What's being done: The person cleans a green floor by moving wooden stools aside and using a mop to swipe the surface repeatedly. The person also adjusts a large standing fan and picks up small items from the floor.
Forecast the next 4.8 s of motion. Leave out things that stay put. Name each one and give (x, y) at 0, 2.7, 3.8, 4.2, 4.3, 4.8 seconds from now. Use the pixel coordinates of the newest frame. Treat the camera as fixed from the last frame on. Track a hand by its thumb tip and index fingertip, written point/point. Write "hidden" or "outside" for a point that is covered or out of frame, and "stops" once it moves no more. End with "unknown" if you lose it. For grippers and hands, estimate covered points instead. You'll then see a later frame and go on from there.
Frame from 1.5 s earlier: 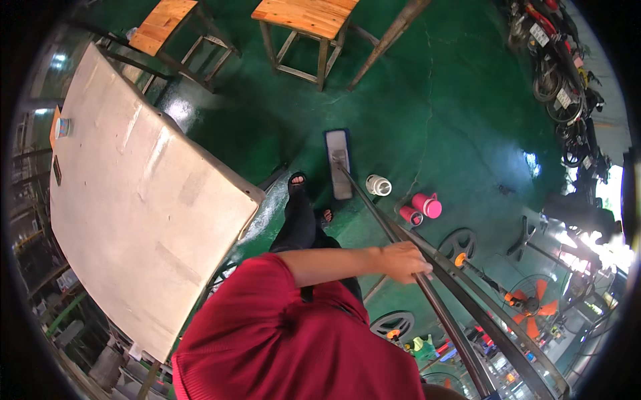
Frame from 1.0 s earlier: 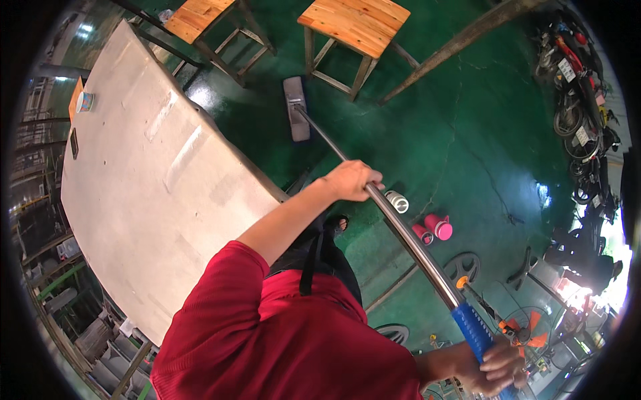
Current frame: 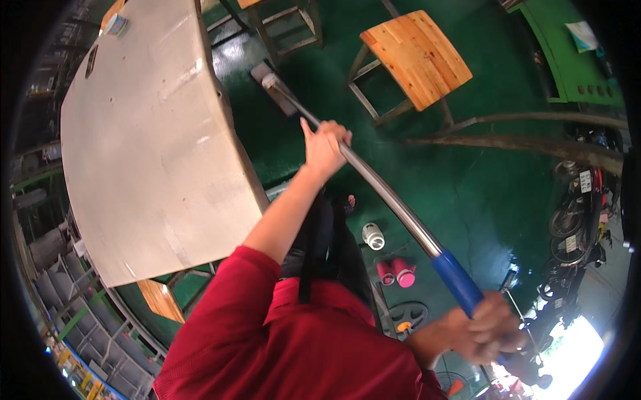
flat mop with steel pole and blue grip: (361, 167) (377, 74) (354, 70) (354, 53) (359, 70) (356, 49)
wooden stool with metal legs: (275, 12) (230, 27) (214, 37) (211, 59) (209, 69) (217, 61)
left hand: (347, 137)/(340, 143) (215, 52)/(218, 50) (191, 30)/(190, 32) (185, 80)/(184, 83) (190, 88)/(186, 92) (198, 80)/(199, 89)

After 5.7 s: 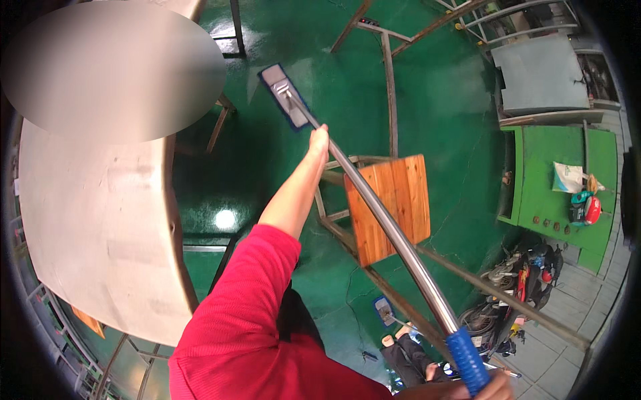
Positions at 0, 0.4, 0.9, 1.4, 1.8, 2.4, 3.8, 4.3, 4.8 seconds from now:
flat mop with steel pole and blue grip: (353, 173) (362, 88) (391, 124) (417, 177) (362, 296) (338, 392) outside outside outside
left hand: (320, 125)/(321, 128) (357, 78)/(358, 93) (367, 113)/(375, 128) (404, 163)/(402, 173) (333, 228)/(337, 232) (329, 366)/(337, 350) (326, 372)/(332, 370) (315, 383)/(321, 383) (273, 379)/(282, 379)
right hand: outside (576, 312)/(570, 314) unknown

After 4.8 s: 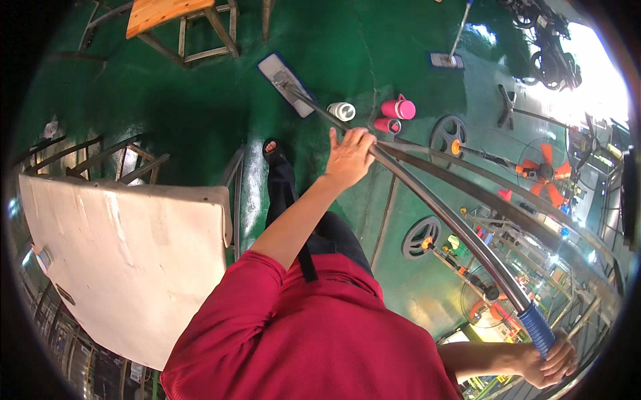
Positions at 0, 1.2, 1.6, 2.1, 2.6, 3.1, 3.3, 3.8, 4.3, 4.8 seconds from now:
flat mop with steel pole and blue grip: (394, 167) (269, 61) (248, 56) (235, 69) (236, 69) (404, 195) (404, 202) (428, 197) (374, 277) (392, 313)
left hand: (371, 156)/(373, 143) (281, 86)/(272, 80) (268, 91)/(264, 84) (262, 100)/(260, 92) (263, 100)/(261, 94) (341, 155)/(341, 143) (356, 168)/(361, 157) (396, 166)/(403, 159) (348, 231)/(350, 225) (377, 276)/(383, 272)
right hand: (563, 367)/(564, 371) (549, 221)/(556, 215) (548, 221)/(554, 214) (549, 213)/(555, 207) (546, 218)/(553, 210) (551, 366)/(582, 326) (533, 382)/(533, 365) (503, 371)/(497, 361) (474, 385)/(476, 377) outside

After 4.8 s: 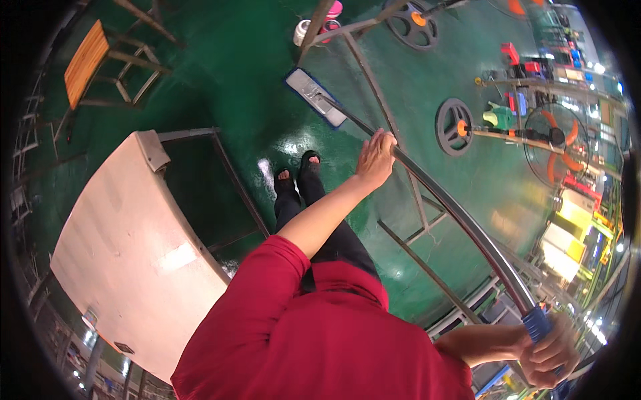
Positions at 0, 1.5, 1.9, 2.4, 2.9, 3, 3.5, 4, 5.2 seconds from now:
flat mop with steel pole and blue grip: (413, 168) (423, 278) (396, 282) (401, 298) (407, 342) (402, 351) (407, 343) (432, 377) (421, 348)
left hand: (391, 154)/(392, 142) (401, 252)/(407, 248) (371, 261)/(377, 256) (361, 249)/(370, 244) (377, 309)/(382, 305) (371, 318)/(376, 314) (390, 305)/(395, 304) (419, 275)/(419, 267) (415, 321)/(413, 325)
right hand: (549, 379)/(550, 377) outside outside outside outside outside (420, 399)/(416, 397) outside (429, 378)/(429, 381)

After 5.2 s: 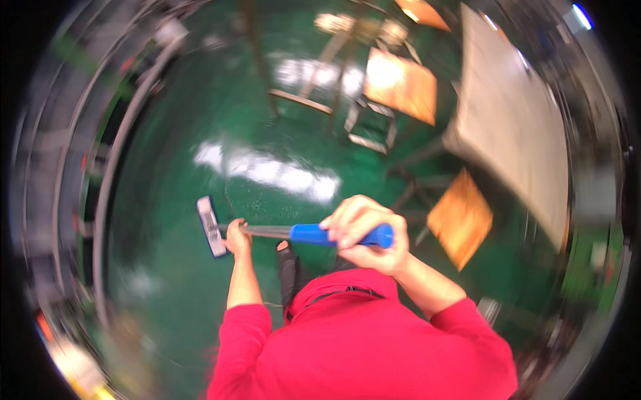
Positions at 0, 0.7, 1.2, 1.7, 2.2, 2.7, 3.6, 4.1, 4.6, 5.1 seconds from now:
flat mop with steel pole and blue grip: (266, 231) (284, 362) (333, 395) (312, 393) outside outside outside outside outside outside
left hand: (246, 233)/(241, 222) (260, 298)/(269, 295) (328, 348)/(346, 352) (317, 358)/(318, 352) (308, 378)/(309, 376) (294, 360)/(299, 359) outside outside/(388, 398) outside outside
right hand: (343, 250)/(346, 244) outside outside unknown

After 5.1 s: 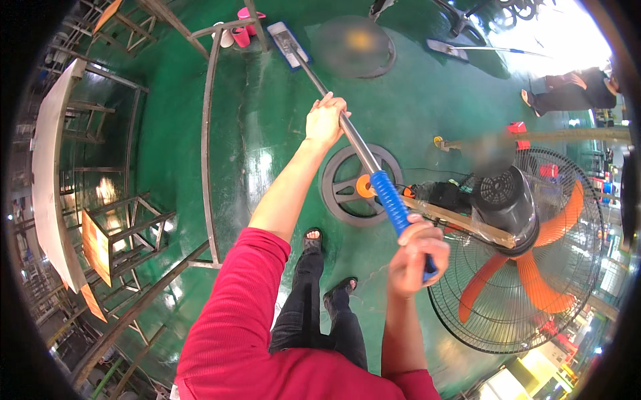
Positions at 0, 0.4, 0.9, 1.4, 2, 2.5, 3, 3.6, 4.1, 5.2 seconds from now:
flat mop with steel pole and blue grip: (352, 133) (379, 143) (393, 184) (376, 301) (378, 214) (365, 137) (403, 291) (438, 354) (379, 386) outside
left hand: (347, 115)/(341, 114) (367, 120)/(362, 113) (391, 153)/(377, 151) (375, 258)/(359, 265) (371, 155)/(356, 173) (369, 101)/(357, 111) (403, 268)/(401, 267) (444, 325)/(445, 320) (379, 382)/(377, 380) (318, 391)/(310, 394)
right hand: (414, 247)/(420, 245) (444, 274)/(449, 272) (526, 341)/(542, 332) unknown

